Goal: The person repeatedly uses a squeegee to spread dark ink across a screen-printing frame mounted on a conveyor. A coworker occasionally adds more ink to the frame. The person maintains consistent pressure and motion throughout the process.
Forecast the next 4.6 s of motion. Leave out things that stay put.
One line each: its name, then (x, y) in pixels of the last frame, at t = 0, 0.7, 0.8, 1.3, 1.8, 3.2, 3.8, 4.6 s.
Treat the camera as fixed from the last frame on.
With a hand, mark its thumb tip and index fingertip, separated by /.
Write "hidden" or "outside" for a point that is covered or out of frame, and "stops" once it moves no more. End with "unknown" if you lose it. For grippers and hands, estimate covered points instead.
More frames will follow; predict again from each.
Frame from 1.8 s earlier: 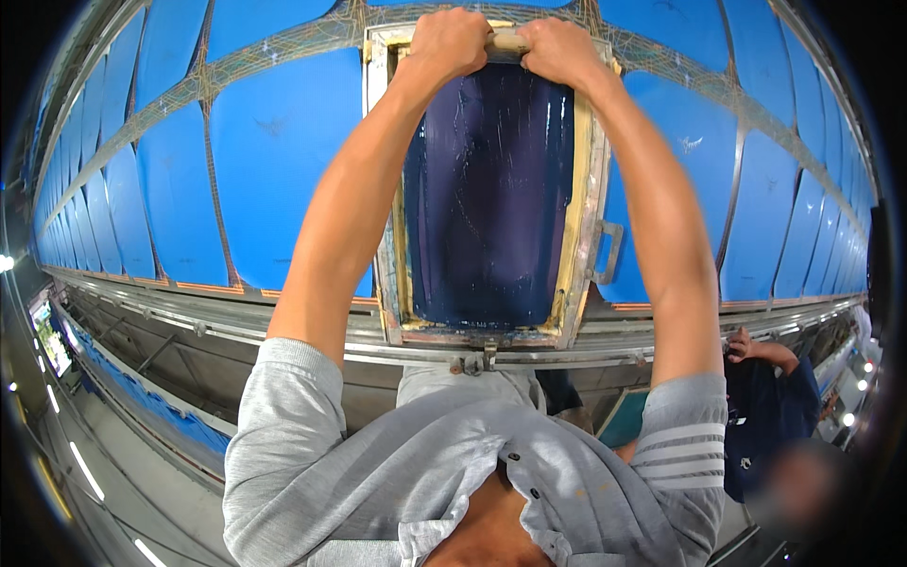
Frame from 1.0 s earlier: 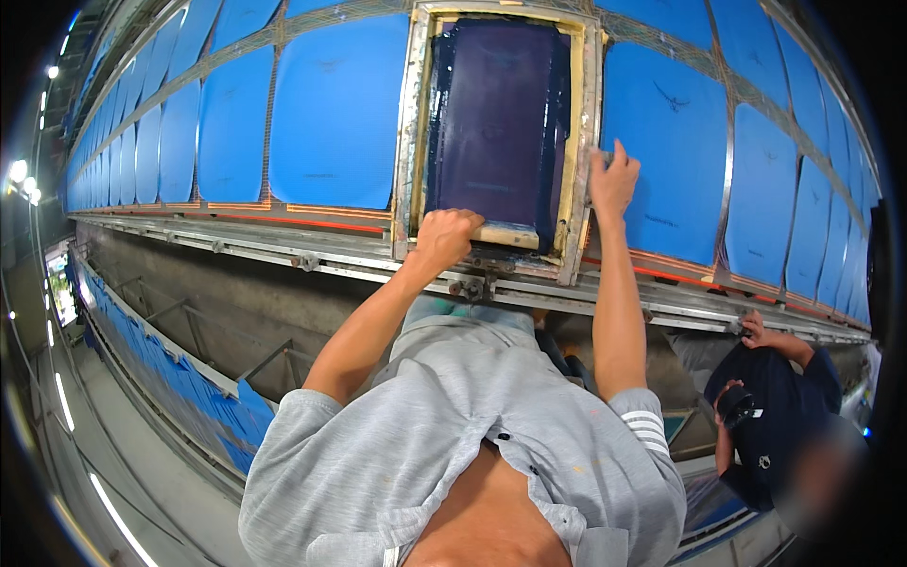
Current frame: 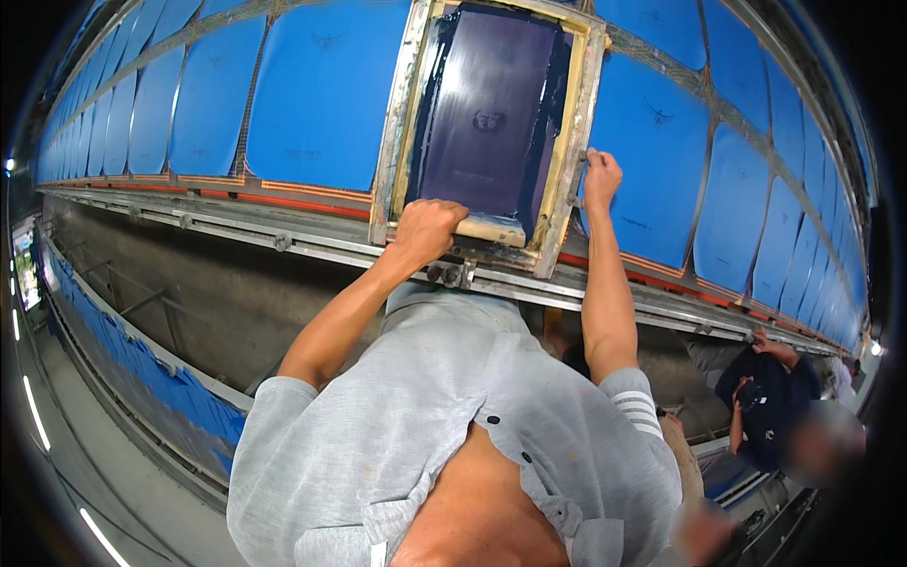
wooden-handled squeegee: (473, 227) (488, 132) (495, 91) (515, 15) (468, 216) (467, 227) (447, 227) (297, 217)
screen-printing frame: (489, 122) (485, 123) (486, 118) (486, 118) (486, 118) (486, 118) (478, 112) (337, 100)
left hand: (445, 224)/(462, 213) (465, 127)/(477, 120) (470, 86)/(481, 82) (489, 11)/(500, 10) (445, 211)/(453, 210) (443, 226)/(452, 218) (421, 231)/(437, 214) (278, 215)/(292, 203)
right hand: (591, 150)/(588, 159) (591, 138)/(607, 138) (587, 109)/(610, 104) (535, 27)/(531, 21) (490, 225)/(486, 215) (485, 234)/(486, 223) (595, 141)/(591, 145) (428, 109)/(431, 111)

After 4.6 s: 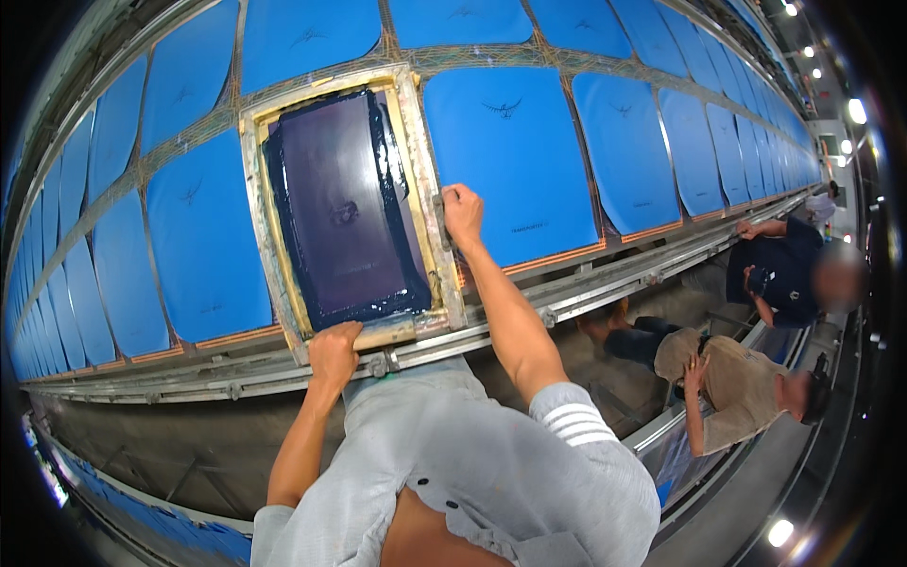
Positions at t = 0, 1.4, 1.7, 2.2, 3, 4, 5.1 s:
wooden-handled squeegee: (368, 337) (361, 274) (373, 316) (328, 92) (371, 317) (234, 343) (188, 140)
screen-printing frame: (346, 208) (342, 203) (342, 203) (342, 203) (342, 203) (223, 237) (212, 250)
left hand: (346, 344)/(357, 326) (338, 279)/(352, 265) (350, 319)/(363, 305) (305, 105)/(319, 96) (354, 320)/(365, 305) (220, 351)/(227, 335) (181, 154)/(190, 145)
right hand: (446, 187)/(445, 188) (388, 266)/(383, 262) (398, 307)/(392, 302) (352, 90)/(353, 91) (387, 297)/(386, 273) (312, 214)/(319, 220) (195, 145)/(201, 127)

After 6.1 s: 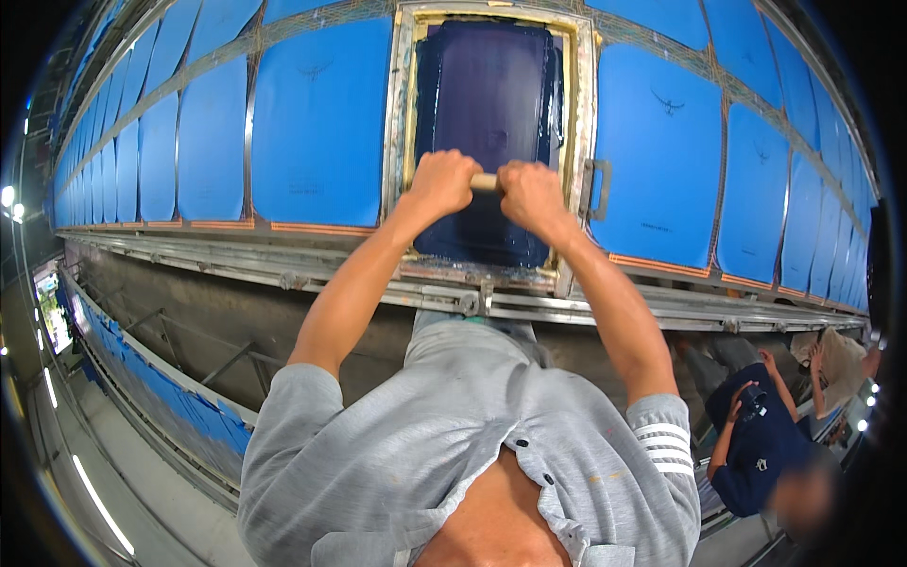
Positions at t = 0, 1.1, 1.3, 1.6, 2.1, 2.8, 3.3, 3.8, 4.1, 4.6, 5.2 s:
wooden-handled squeegee: (485, 181) (482, 249) (484, 248) (485, 252) (334, 235) (317, 237) (349, 53) (338, 81) (330, 226) (337, 117) (334, 81)
screen-printing frame: (488, 136) (488, 136) (484, 138) (492, 127) (356, 128) (343, 146) (325, 141) stops
left hand: (461, 183)/(472, 181) (463, 243)/(475, 235) (460, 249)/(473, 237) (459, 256)/(474, 239) (315, 237)/(329, 223) (300, 232)/(311, 219) (323, 60)/(332, 56) (318, 89)/(323, 88) (312, 225)/(316, 224) (311, 122)/(321, 120) (310, 89)/(317, 88)
right hand: (512, 186)/(508, 185) (502, 251)/(502, 236) (566, 174)/(586, 159) (610, 148)/(608, 157) (455, 135)/(456, 146) (432, 145)/(441, 150) (371, 46)/(393, 24) (364, 79)/(364, 79) (354, 224)/(352, 219) (359, 114)/(361, 113) (359, 78)/(357, 78)

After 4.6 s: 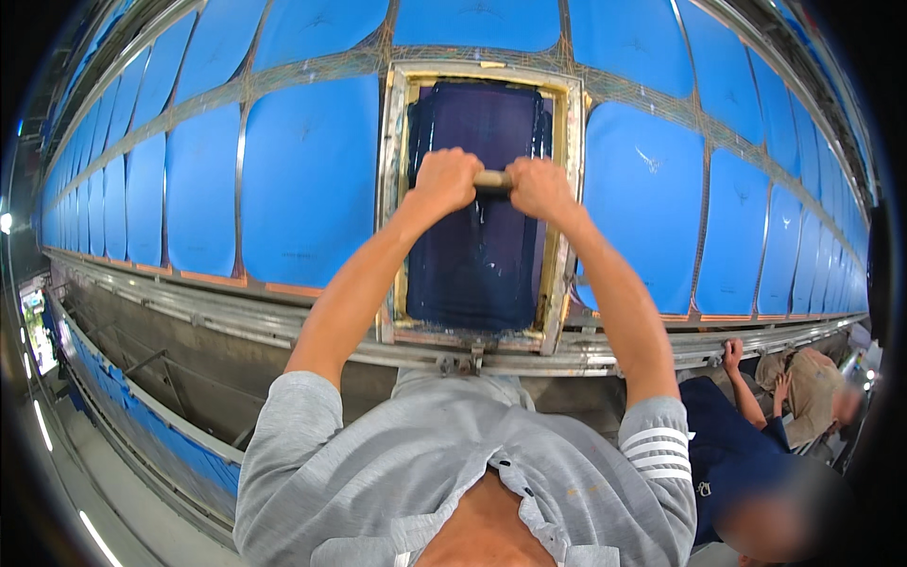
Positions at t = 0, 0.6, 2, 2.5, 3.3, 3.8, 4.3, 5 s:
wooden-handled squeegee: (492, 180) (489, 140) (470, 319) (456, 338) (514, 53) (477, 316) (503, 166) (489, 213)
left hand: (464, 179)/(472, 178) (464, 142)/(468, 142) (446, 326)/(453, 319) (429, 342)/(440, 332) (483, 58)/(491, 56) (451, 312)/(457, 311) (468, 162)/(477, 161) (456, 209)/(468, 210)
right hand: (518, 185)/(515, 182) (518, 147)/(513, 144) (604, 225)/(593, 239) (590, 221)/(583, 225) (539, 70)/(540, 61) (505, 315)/(502, 311) (533, 173)/(528, 169) (518, 218)/(514, 216)

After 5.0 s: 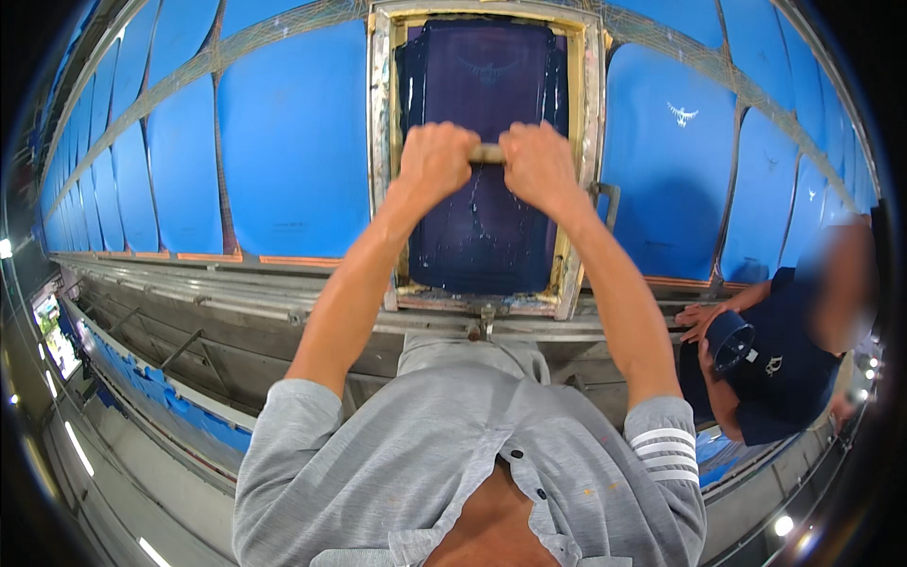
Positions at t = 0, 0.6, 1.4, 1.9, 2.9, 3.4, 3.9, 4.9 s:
wooden-handled squeegee: (488, 153) (482, 272) (325, 255) (344, 245) (368, 238) (355, 234) stops
screen-printing frame: (485, 153) (484, 148) (320, 141) (356, 130) (381, 136) (366, 135) stops
left hand: (458, 151)/(469, 152) (457, 274)/(470, 261) (304, 259)/(315, 246) (325, 250)/(340, 237) (344, 243)/(359, 233) (330, 240)/(345, 229) (326, 238)/(341, 227) (335, 236)/(347, 228)
right hand: (515, 156)/(511, 154) (602, 169)/(612, 166) (432, 138)/(441, 143) (461, 137)/(468, 141) (474, 137)/(481, 140) (458, 133)/(465, 132) stops

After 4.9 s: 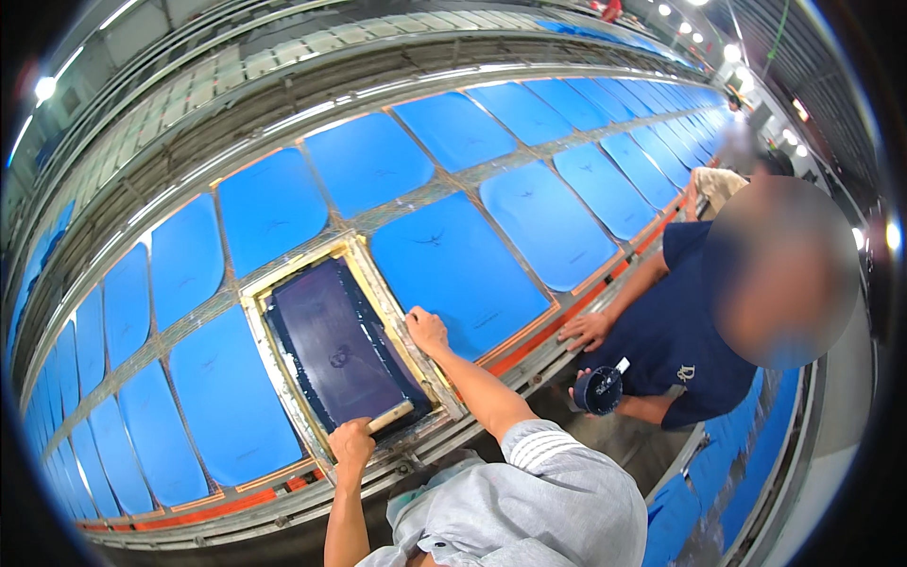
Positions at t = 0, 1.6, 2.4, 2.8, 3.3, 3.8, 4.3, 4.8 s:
wooden-handled squeegee: (377, 424) (333, 335) (356, 356) (370, 417) (324, 332) (302, 268) (349, 456) (351, 434)
screen-printing frame: (342, 352) (321, 357) stops
left hand: (362, 433)/(368, 423) (318, 343)/(321, 334) (348, 365)/(344, 368) (364, 424)/(363, 422) (310, 342)/(313, 341) (288, 278)/(291, 277) (336, 448)/(337, 443) (331, 446)/(340, 436)
right hand: (408, 315)/(409, 314) (394, 299)/(400, 282) (370, 352)/(366, 348) (389, 410)/(386, 409) (339, 327)/(336, 326) (316, 269)/(314, 265) (365, 438)/(358, 432) (600, 126)/(648, 124)

